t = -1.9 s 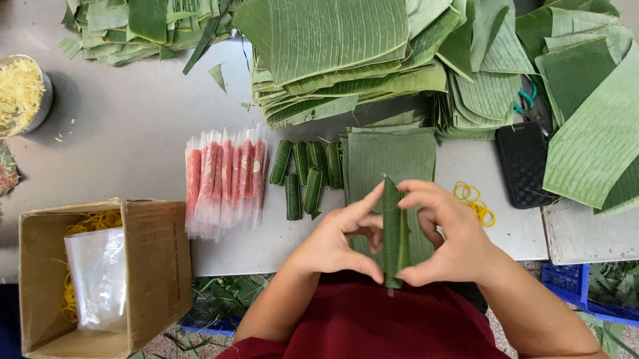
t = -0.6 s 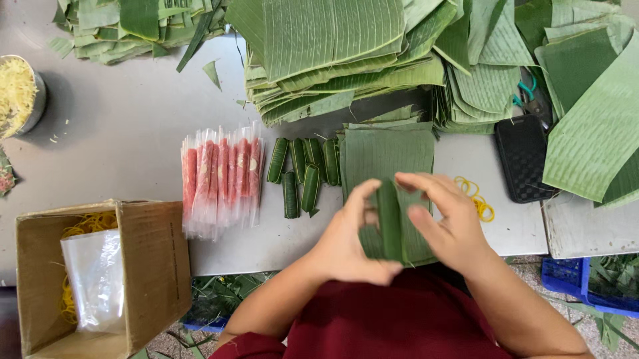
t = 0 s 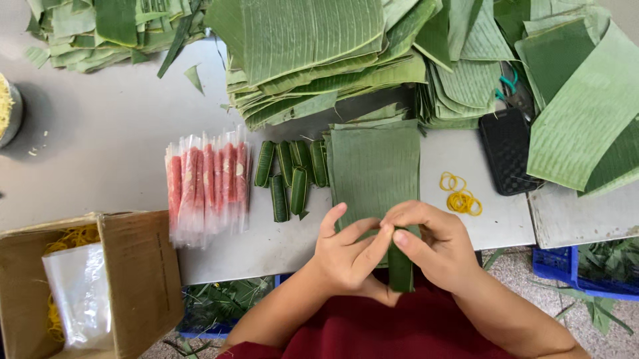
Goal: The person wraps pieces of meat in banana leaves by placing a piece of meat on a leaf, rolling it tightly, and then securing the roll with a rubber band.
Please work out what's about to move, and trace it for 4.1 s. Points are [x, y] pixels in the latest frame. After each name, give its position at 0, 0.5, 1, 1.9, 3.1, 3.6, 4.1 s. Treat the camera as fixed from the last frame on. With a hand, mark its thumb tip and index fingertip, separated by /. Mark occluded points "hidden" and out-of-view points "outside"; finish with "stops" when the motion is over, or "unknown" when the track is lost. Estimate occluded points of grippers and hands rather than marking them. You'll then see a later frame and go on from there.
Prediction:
rolled banana leaf parcel: [400, 259] [396, 227] [384, 229] [303, 182] [329, 254] [278, 183] hidden
yellow rubber band: hidden [455, 186] [405, 212] [344, 215] [337, 227] hidden hidden
dark green banana leaf strip: [275, 36] [275, 36] [275, 36] [275, 36] [275, 36] [268, 38] [270, 105]
left hand: [402, 270]/[388, 218] [402, 261]/[385, 191] [383, 266]/[391, 193] [324, 204]/[316, 159] [326, 286]/[326, 210] [307, 205]/[283, 174] [252, 128]/[281, 122]
right hand: [402, 229]/[396, 223] [454, 177]/[456, 167] [415, 210]/[418, 208] [388, 272]/[388, 262] [356, 220]/[351, 223] [299, 77]/[307, 47] [334, 154]/[324, 149]

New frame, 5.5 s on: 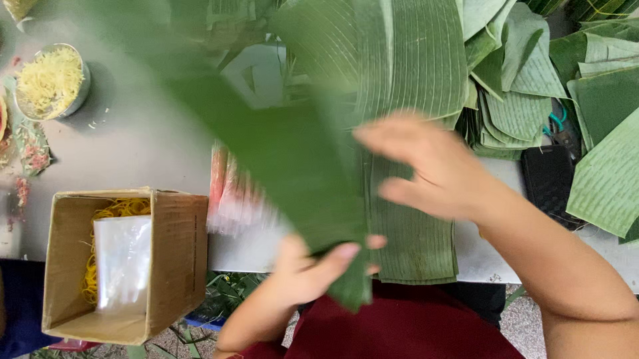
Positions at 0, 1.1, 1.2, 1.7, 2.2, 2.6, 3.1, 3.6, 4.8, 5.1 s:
dark green banana leaf strip: [275, 165] [415, 234] [418, 215] [420, 195] [425, 192] [425, 192] [425, 184] [424, 177] [416, 206] [414, 208]
plastic-wrapped pink meat stick: hidden hidden hidden [244, 154] [412, 218] [423, 220] hidden hidden hidden hidden
rectangular banana leaf wrapper: [414, 224] [414, 224] [414, 224] [414, 224] [414, 224] [414, 224] [414, 224] [414, 224] [414, 224] [448, 197]
left hand: [347, 252]/[361, 237] [396, 256]/[388, 246] [348, 207]/[341, 192] [251, 153]/[235, 147] [385, 205]/[401, 210] [403, 222]/[400, 216] [415, 212]/[415, 202] [417, 206]/[418, 195] [412, 224]/[408, 219] [415, 211]/[409, 200]
right hand: [377, 196]/[371, 135] [422, 235]/[410, 221] [443, 220]/[432, 205] [404, 250]/[401, 218] [439, 223]/[436, 237] [437, 228]/[444, 223] [430, 224]/[431, 210] [431, 213]/[429, 201] [427, 230]/[422, 216] [426, 236]/[425, 216]

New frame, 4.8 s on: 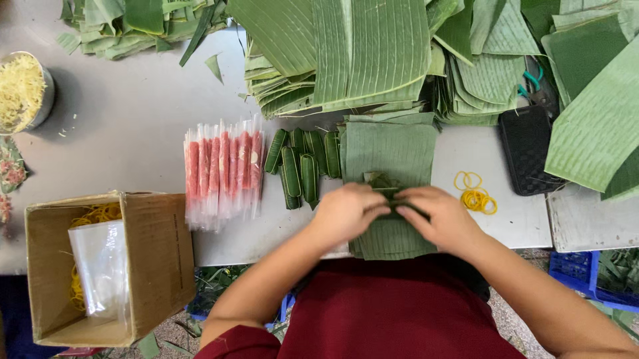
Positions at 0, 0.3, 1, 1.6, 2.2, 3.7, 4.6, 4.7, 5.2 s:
rectangular banana leaf wrapper: [389, 165] [395, 184] [393, 181] [382, 165] [384, 177] [386, 236] [400, 240] [402, 241] [421, 239]
left hand: [385, 211]/[382, 206] [388, 197]/[381, 187] [385, 196]/[384, 187] [376, 178]/[375, 160] [382, 187]/[375, 157] [374, 281]/[372, 185] [381, 234]/[410, 229] [380, 231]/[415, 230] [414, 270]/[420, 209]
right hand: [401, 215]/[396, 201] [401, 222]/[398, 201] [398, 202]/[397, 186] [393, 177]/[389, 156] [400, 184]/[397, 149] [388, 273]/[383, 210] [379, 240]/[375, 225] [386, 247]/[381, 226] [467, 192]/[473, 174]

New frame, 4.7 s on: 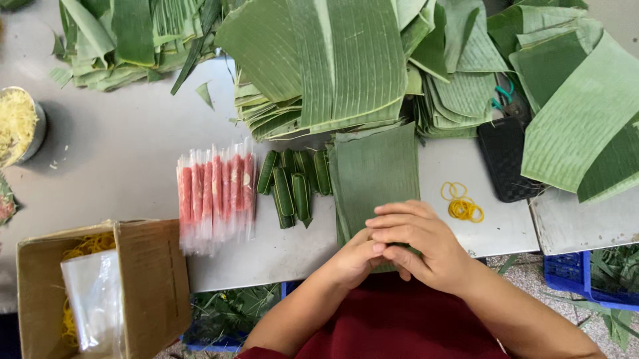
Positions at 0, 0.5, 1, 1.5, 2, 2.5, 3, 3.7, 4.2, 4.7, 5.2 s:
rectangular banana leaf wrapper: [396, 249] [416, 247] [426, 249] [417, 238] [402, 231] [371, 207] [334, 210] [369, 246] [309, 179] [311, 178] [314, 177]
yellow rubber band: hidden hidden hidden [459, 185] [416, 214] [375, 229] [377, 225] [385, 247] hidden hidden hidden
broad banana leaf piece: [366, 62] [366, 62] [366, 62] [366, 62] [366, 62] [366, 62] [366, 62] [366, 62] [366, 62] [331, 70] [388, 158]
left hand: [375, 240]/[409, 238] [411, 278]/[412, 217] [410, 268]/[424, 224] [419, 269]/[404, 207] [399, 269]/[399, 196] [376, 240]/[357, 175] [361, 237]/[310, 180] [379, 286]/[371, 203] [315, 216]/[314, 172] [293, 196]/[317, 174] [276, 200]/[286, 193]
right hand: [381, 256]/[375, 235] [457, 199]/[462, 181] [431, 229]/[419, 224] [453, 189]/[454, 178] [423, 222]/[425, 217] [389, 252]/[396, 253] [440, 234]/[396, 215] [386, 229]/[366, 216] [337, 136]/[338, 125] [361, 148]/[348, 131] [408, 165]/[416, 160]

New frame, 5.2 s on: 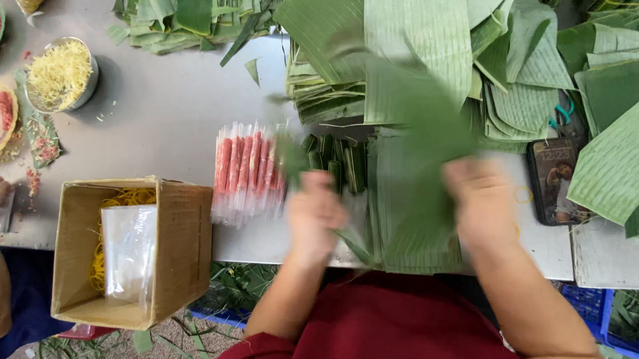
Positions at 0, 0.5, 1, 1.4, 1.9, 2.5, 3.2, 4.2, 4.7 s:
broad banana leaf piece: [427, 160] [381, 174] [361, 156] [416, 222] [383, 249] [377, 262] [342, 218] [272, 251] [204, 294]
teal-handled scissors: [566, 123] [566, 123] [566, 123] [566, 123] [566, 123] [566, 123] [556, 120] [312, 259] [292, 291]
left hand: [316, 183]/[327, 177] [373, 200]/[387, 190] [367, 206]/[365, 221] [405, 251]/[415, 248] [399, 234]/[404, 228] [385, 269]/[385, 252] [345, 207]/[353, 199] [272, 221]/[292, 228] [201, 279]/[197, 255]
right hand: [452, 168]/[459, 165] [410, 207]/[411, 206] [411, 226]/[397, 209] [458, 184]/[439, 168] [402, 234]/[406, 207] [393, 252]/[378, 239] [552, 114]/[561, 97] [372, 299]/[364, 270] [306, 292]/[288, 286]

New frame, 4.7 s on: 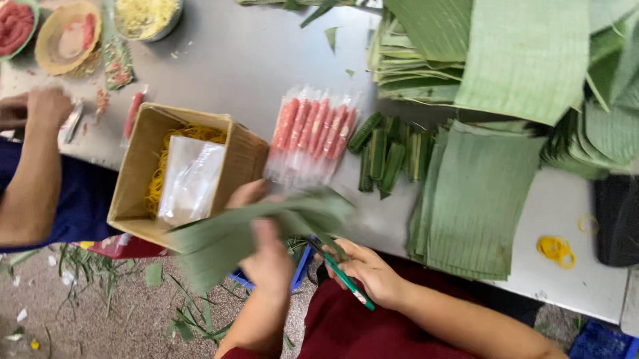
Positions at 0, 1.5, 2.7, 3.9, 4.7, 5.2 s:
broad banana leaf piece: [255, 234] [198, 303] [459, 194] [492, 199] [496, 195] [499, 184]
teal-handled scissors: [327, 259] [248, 278] [555, 219] [596, 199] stops
plastic-wrapped pink meat stick: hidden hidden hidden [336, 108] [484, 210] hidden
left hand: [260, 217]/[257, 196] [219, 278]/[190, 262] [460, 199]/[468, 191] [339, 116]/[325, 99] [472, 208]/[463, 203] [483, 199]/[486, 185]
right hand: [342, 264]/[323, 254] [265, 281]/[276, 304] [531, 241]/[557, 240] [456, 228]/[468, 198] [496, 222]/[504, 211] [495, 211]/[498, 201]

